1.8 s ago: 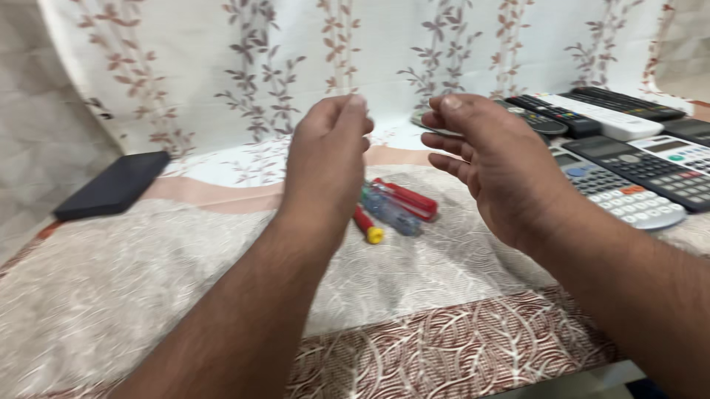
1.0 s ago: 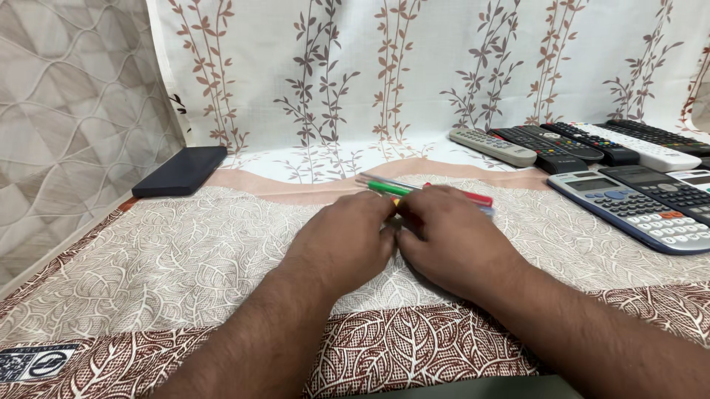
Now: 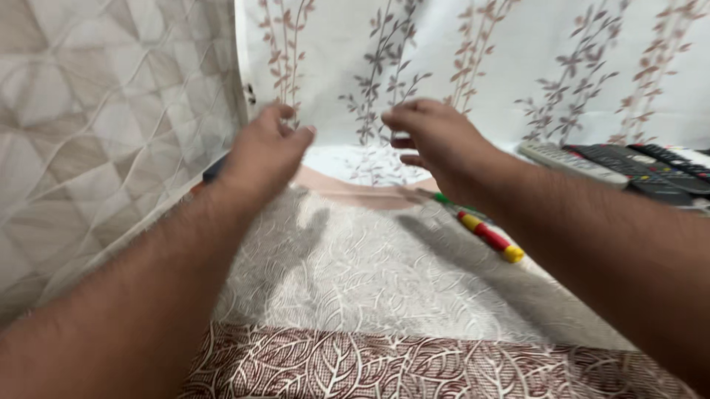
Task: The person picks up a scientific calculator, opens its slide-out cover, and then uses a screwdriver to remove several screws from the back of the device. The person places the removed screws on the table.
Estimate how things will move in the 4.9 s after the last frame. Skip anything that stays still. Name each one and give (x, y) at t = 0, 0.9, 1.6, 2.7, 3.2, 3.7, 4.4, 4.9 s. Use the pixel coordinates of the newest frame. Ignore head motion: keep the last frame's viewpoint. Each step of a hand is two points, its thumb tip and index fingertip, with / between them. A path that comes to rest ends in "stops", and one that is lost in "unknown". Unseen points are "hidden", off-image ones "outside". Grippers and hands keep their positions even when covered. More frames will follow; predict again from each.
dark blue scientific calculator: (214, 171) (309, 75) (325, 87) (328, 163) (347, 170) (328, 174) (319, 170) (313, 194)
dark blue calculator slide cover: (214, 168) (311, 72) (326, 80) (327, 162) (346, 169) (331, 173) (321, 168) (315, 188)
red and yellow screwdriver: (481, 231) hidden hidden (422, 186) hidden hidden hidden hidden
green and clear blue tester screwdriver: (455, 205) hidden hidden (408, 173) (439, 201) stops
left hand: (308, 130)/(289, 115) (322, 114)/(284, 87) (340, 21)/(335, 42) (326, 181)/(313, 164) (361, 170)/(367, 158) (312, 145)/(350, 144) (312, 142)/(316, 139) (311, 153)/(361, 159)
right hand: (388, 113)/(386, 116) (344, 84)/(343, 66) (372, 74)/(375, 93) (431, 192)/(422, 174) (361, 232)/(369, 133) (363, 237)/(355, 154) (375, 217)/(354, 155) (372, 226)/(343, 173)

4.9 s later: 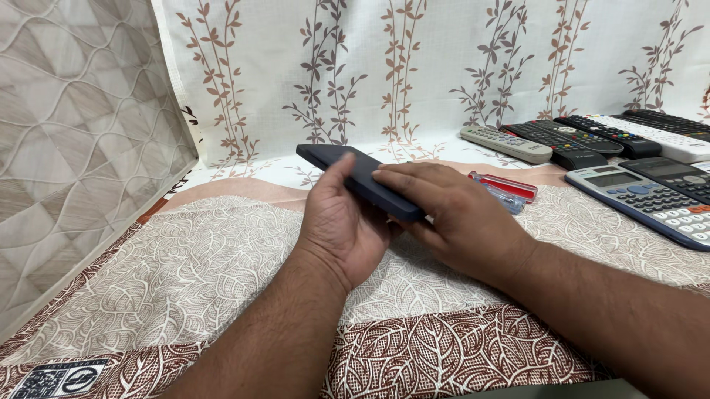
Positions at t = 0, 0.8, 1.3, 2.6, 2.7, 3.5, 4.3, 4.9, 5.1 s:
dark blue scientific calculator: (359, 182) (355, 170) (341, 170) (339, 158) (347, 159) (372, 155) (385, 165) (401, 161) (409, 159)
dark blue calculator slide cover: (362, 176) (357, 174) (349, 177) (428, 164) (431, 177) (417, 233) (431, 250) stops
left hand: (344, 149)/(388, 158) (311, 148)/(376, 147) (297, 151)/(356, 142) (314, 129)/(362, 137) (342, 138)/(372, 147) (350, 164)/(364, 141) (358, 174)/(360, 148) (373, 180)/(363, 148) (376, 176)/(365, 166)
right hand: (400, 221)/(376, 169) (371, 264)/(356, 177) (376, 262)/(354, 186) (494, 146)/(454, 140) (490, 143)/(449, 142) (425, 196)/(421, 194) (417, 201)/(403, 171) (425, 213)/(415, 182) (430, 206)/(420, 178)

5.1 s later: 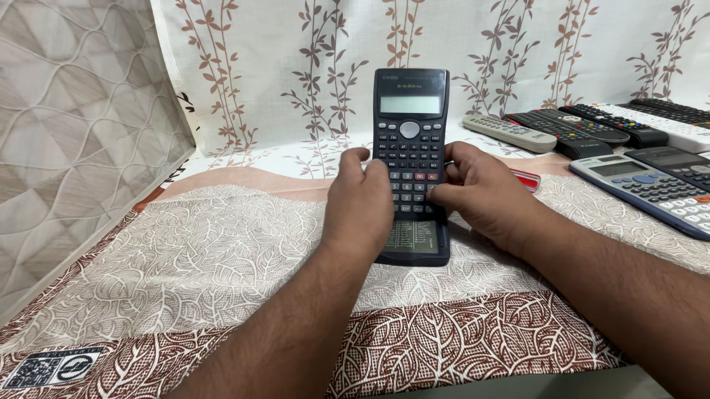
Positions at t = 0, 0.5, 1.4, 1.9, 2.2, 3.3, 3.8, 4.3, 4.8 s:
dark blue scientific calculator: (408, 145) (408, 150) (413, 150) (408, 150) (409, 147) (414, 133) (331, 149) (296, 152) (299, 152)
dark blue calculator slide cover: (414, 235) (414, 235) (414, 235) (414, 235) (414, 235) (414, 235) (414, 235) (389, 239) (321, 160)
left hand: (375, 162)/(364, 152) (383, 180)/(374, 153) (389, 187)/(388, 144) (392, 190)/(387, 150) (392, 197)/(386, 148) (419, 184)/(368, 125) (356, 154)/(356, 150) (225, 129)/(282, 120) (227, 129)/(288, 117)
right hand: (430, 193)/(420, 165) (440, 196)/(422, 155) (433, 175)/(428, 159) (436, 168)/(425, 157) (428, 176)/(425, 158) (428, 166)/(424, 140) (406, 193)/(406, 154) (420, 294)/(402, 241) (402, 199)/(403, 159)

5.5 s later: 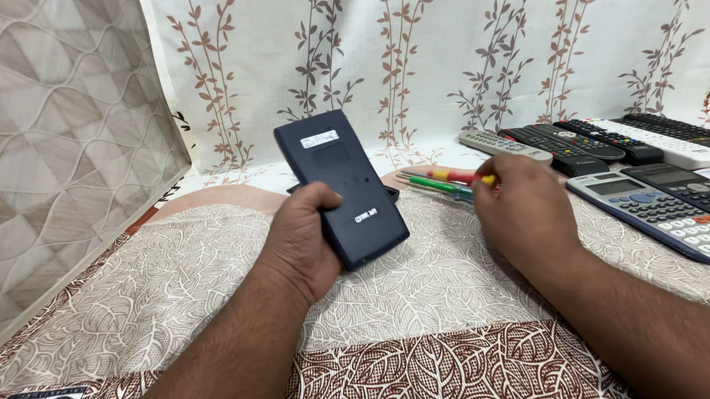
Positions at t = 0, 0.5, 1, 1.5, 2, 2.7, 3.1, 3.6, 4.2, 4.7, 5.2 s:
dark blue scientific calculator: (342, 188) (362, 190) (380, 197) (387, 208) (388, 213) (391, 216) (393, 214) (379, 207) stops
red and yellow screwdriver: (455, 176) (466, 169) (452, 179) (449, 183) (446, 187) (450, 178) (451, 187) (439, 195) (458, 166) (483, 145) (487, 164)
left hand: (338, 192)/(349, 179) (362, 201)/(363, 173) (355, 214)/(393, 171) (357, 223)/(399, 182) (355, 224)/(402, 191) (358, 230)/(402, 195) (361, 228)/(401, 199) (353, 216)/(397, 183) (358, 194)/(371, 183) (361, 221)/(375, 186) (367, 218)/(374, 183)
right hand: (476, 181)/(484, 177) (486, 151)/(485, 148) (432, 196)/(427, 166) (431, 200)/(428, 163) (425, 208)/(416, 163) (435, 198)/(430, 159) (429, 203)/(419, 167) (430, 210)/(413, 171) (453, 167)/(446, 159) (477, 148)/(499, 116) (486, 163)/(515, 120)

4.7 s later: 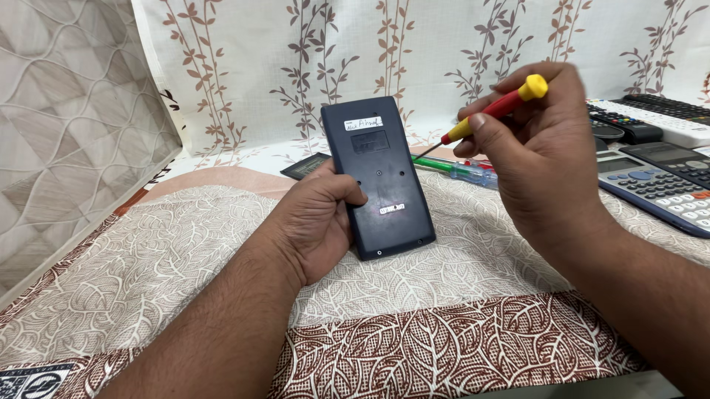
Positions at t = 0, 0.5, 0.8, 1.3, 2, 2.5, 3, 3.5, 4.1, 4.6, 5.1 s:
red and yellow screwdriver: (487, 114) (492, 132) (486, 134) (480, 135) (477, 139) (477, 141) (487, 139) (482, 141) (479, 147) (471, 151) (484, 151)
left hand: (360, 195)/(374, 161) (366, 193)/(373, 158) (368, 192)/(376, 158) (369, 194)/(377, 157) (371, 193)/(379, 157) (376, 192)/(382, 159) (378, 195)/(385, 158) (378, 193)/(384, 159) (381, 187)/(382, 156) (379, 191)/(385, 154) (388, 190)/(384, 153)
right hand: (481, 118)/(505, 83) (491, 131)/(523, 84) (484, 141)/(512, 98) (478, 140)/(505, 97) (464, 140)/(497, 108) (474, 147)/(494, 101) (476, 133)/(513, 106) (472, 141)/(500, 107) (469, 141)/(501, 119) (461, 155)/(483, 100) (471, 142)/(503, 134)

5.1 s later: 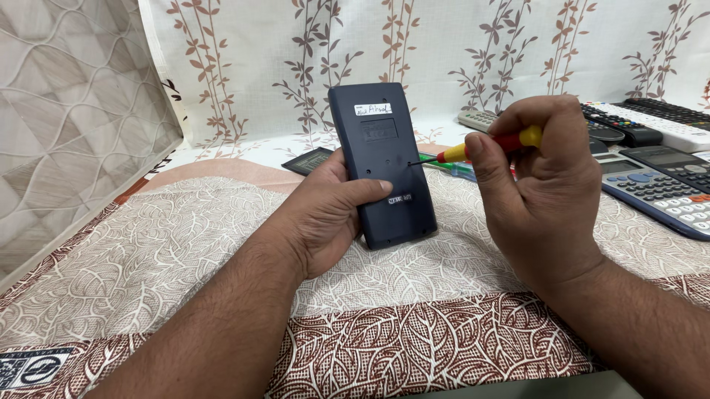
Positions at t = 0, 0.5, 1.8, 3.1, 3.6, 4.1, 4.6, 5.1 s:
dark blue scientific calculator: (383, 165) (376, 163) (373, 158) stops
red and yellow screwdriver: (487, 147) (475, 147) (469, 148) (467, 133) (472, 131) (469, 134) (463, 127) (462, 132)
left hand: (390, 184)/(386, 148) (382, 185)/(380, 145) (383, 185)/(379, 144) stops
right hand: (474, 138)/(507, 131) (470, 146)/(492, 124) (468, 149)/(491, 134) (463, 134)/(475, 118) (480, 125)/(489, 128) (477, 121)/(496, 138) (455, 128)/(470, 118) (459, 134)/(464, 130)

